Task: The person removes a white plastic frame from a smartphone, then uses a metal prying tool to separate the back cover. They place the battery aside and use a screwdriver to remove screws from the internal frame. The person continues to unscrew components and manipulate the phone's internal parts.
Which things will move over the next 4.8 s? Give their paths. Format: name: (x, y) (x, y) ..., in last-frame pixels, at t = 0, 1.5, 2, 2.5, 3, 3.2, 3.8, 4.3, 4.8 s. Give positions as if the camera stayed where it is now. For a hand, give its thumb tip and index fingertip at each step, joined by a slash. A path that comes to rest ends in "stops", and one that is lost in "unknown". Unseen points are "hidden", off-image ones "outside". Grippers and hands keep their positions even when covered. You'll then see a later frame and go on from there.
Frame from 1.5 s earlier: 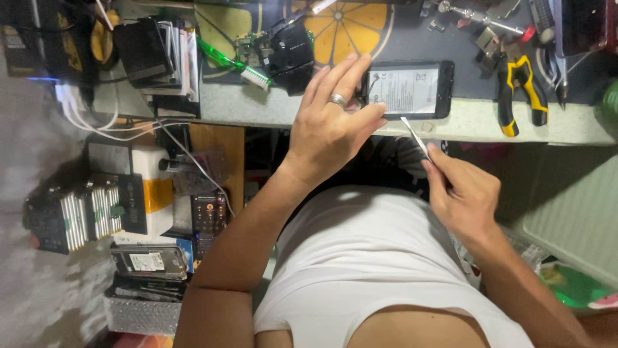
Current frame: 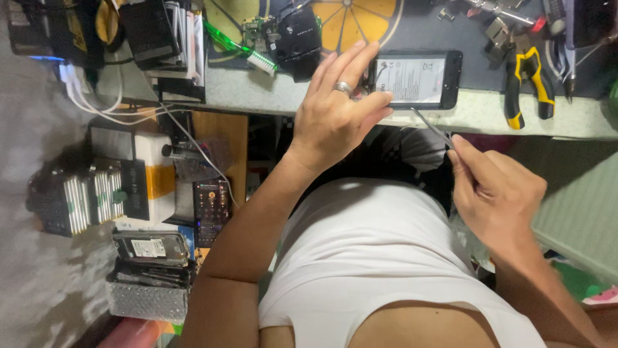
black opened smartphone: (406, 80) (407, 76) (406, 74) (403, 78) (400, 88) (400, 86) (386, 78) (393, 79) (399, 92)
white-labelled phone battery: (410, 80) (412, 77) (411, 74) (408, 78) (406, 92) (406, 90) (397, 91) (404, 92) (401, 106)
metal prying tool: (436, 132) (452, 123) (448, 123) (441, 128) (449, 129) (448, 126) (419, 148) (448, 112) (430, 146)
left hand: (388, 114)/(384, 100) (386, 110)/(382, 97) (387, 111)/(383, 97) (381, 112)/(379, 97) (369, 114)/(375, 98) (377, 105)/(379, 95) (406, 135)/(374, 90) (406, 130)/(380, 91) (371, 143)/(380, 105)
right hand: (455, 152)/(459, 140) (459, 136)/(453, 135) (452, 136)/(442, 139) (457, 145)/(444, 138) (469, 138)/(466, 138) (459, 139)/(460, 132) (418, 155)/(422, 137) (456, 124)/(459, 108) (437, 153)/(437, 140)

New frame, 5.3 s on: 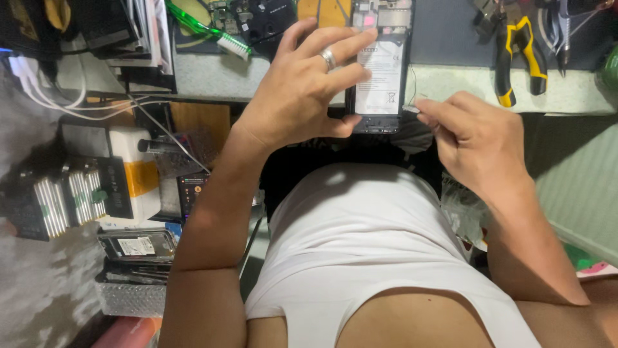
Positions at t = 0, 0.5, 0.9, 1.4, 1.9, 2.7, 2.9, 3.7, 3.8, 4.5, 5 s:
black opened smartphone: (380, 63) (381, 58) (379, 55) (382, 51) (381, 52) (383, 55) stops
white-labelled phone battery: (380, 78) (377, 71) (368, 65) (370, 57) (369, 59) (373, 56) (372, 47) (327, 22) (326, 22) (375, 52) (390, 76)
metal prying tool: (414, 109) (411, 112) (408, 101) (404, 95) (402, 88) (407, 73) (403, 71) (418, 64) (440, 53) (459, 47) (459, 47)
left hand: (352, 116)/(359, 77) (391, 111)/(364, 69) (378, 109)/(356, 61) (366, 112)/(358, 54) (359, 110)/(356, 52) (359, 105)/(352, 54) (344, 88)/(346, 57) (291, 39)/(299, 36) (289, 37)/(298, 36) (337, 90)/(335, 76) (359, 100)/(345, 58)
right hand: (426, 120)/(422, 107) (422, 126)/(416, 109) (424, 123)/(418, 103) (421, 111)/(412, 88) (421, 109)/(412, 88) (423, 91)/(416, 74) (421, 88)/(415, 72) (431, 81)/(430, 70) (453, 76)/(453, 56) (444, 69)/(447, 40) (428, 77)/(430, 49)

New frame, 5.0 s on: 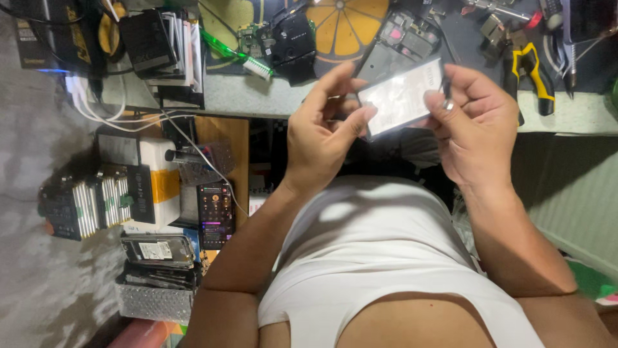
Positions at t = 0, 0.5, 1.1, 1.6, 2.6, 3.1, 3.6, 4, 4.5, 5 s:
black opened smartphone: (401, 48) (401, 48) (403, 82) (430, 84) (376, 67) (352, 76) (323, 73) stops
white-labelled phone battery: (402, 97) (321, 71) (345, 66) (359, 36) stops
silver screwdriver with red cap: (496, 9) (496, 9) hidden hidden hidden hidden hidden (532, 34) (485, 130) (479, 126)
left hand: (372, 116)/(359, 79) (302, 95)/(289, 71) (336, 97)/(323, 74) (379, 115)/(373, 112) (389, 110)/(391, 62) (405, 107)/(413, 69) (431, 31)/outside (425, 34)/outside (422, 122)/(433, 107) (427, 124)/(436, 99)
right hand: (436, 98)/(438, 72) (371, 154)/(387, 115) (411, 146)/(404, 128) (480, 138)/(479, 122) (561, 58)/(567, 32) (526, 39)/(518, 23) (521, 41)/(515, 28) (530, 60)/(528, 51) (446, 122)/(449, 116) (455, 118)/(467, 107)

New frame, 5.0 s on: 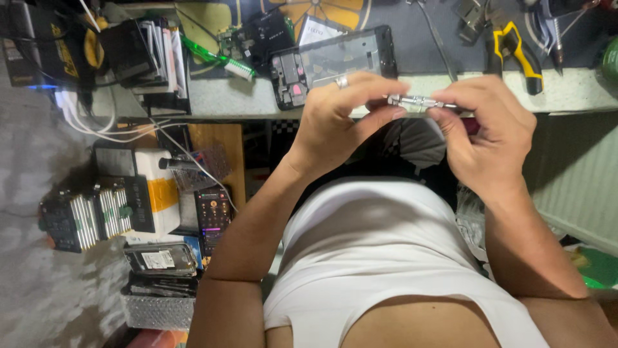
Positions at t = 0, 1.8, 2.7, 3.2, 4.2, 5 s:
silver screwdriver with red cap: (433, 104) (470, 82) (419, 111) (413, 145) (437, 172) (415, 118)
right hand: (432, 103)/(440, 91) (474, 85)/(469, 81) (424, 120)/(417, 111) (430, 140)/(404, 146) (327, 247)/(313, 239) (425, 127)/(430, 116)

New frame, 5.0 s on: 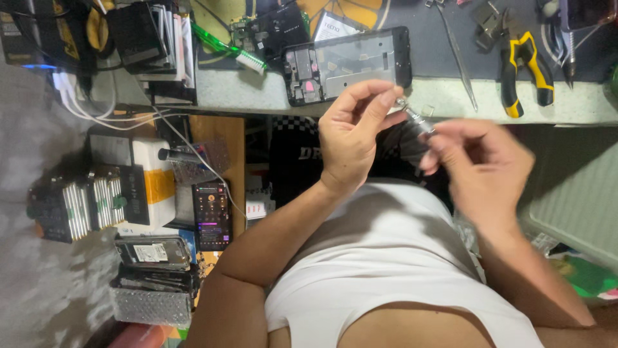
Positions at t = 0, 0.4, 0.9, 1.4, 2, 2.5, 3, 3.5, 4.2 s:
silver screwdriver with red cap: (425, 128) (476, 75) (475, 9) (460, 17) (435, 8) (420, 12) (415, 10) (410, 9) outside
left hand: (387, 97)/(392, 87) (392, 80)/(396, 57) (403, 94)/(403, 61) (403, 92)/(400, 63) (403, 92)/(401, 62) (403, 91)/(402, 63) (402, 86)/(395, 62) stops
right hand: (434, 137)/(440, 126) (485, 73)/(515, 63) (495, 37)/(521, 10) (469, 30)/(474, 22) (443, 23)/(450, 18) (423, 21)/(431, 10) unknown

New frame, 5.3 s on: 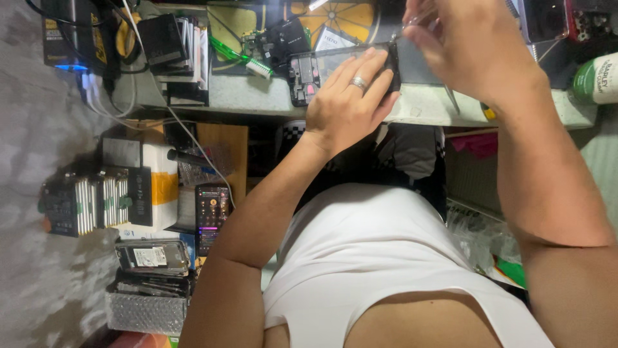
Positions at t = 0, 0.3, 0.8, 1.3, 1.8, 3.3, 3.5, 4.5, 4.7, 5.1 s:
silver screwdriver with red cap: (415, 21) (448, 26) (453, 56) (451, 60) (457, 34) (418, 13) (410, 21) (401, 30) (400, 34) (408, 24)
left hand: (393, 92)/(387, 72) (390, 85)/(387, 69) (381, 65)/(385, 57) (380, 60)/(387, 54) (396, 94)/(393, 74) stops
right hand: (414, 28)/(421, 18) (439, 38)/(450, 24) (444, 59)/(480, 38) (440, 64)/(478, 45) (447, 45)/(458, 31) (411, 26)/(421, 19) (407, 28)/(417, 19) (424, 29)/(435, 18) (418, 28)/(428, 23) (408, 26)/(429, 22)

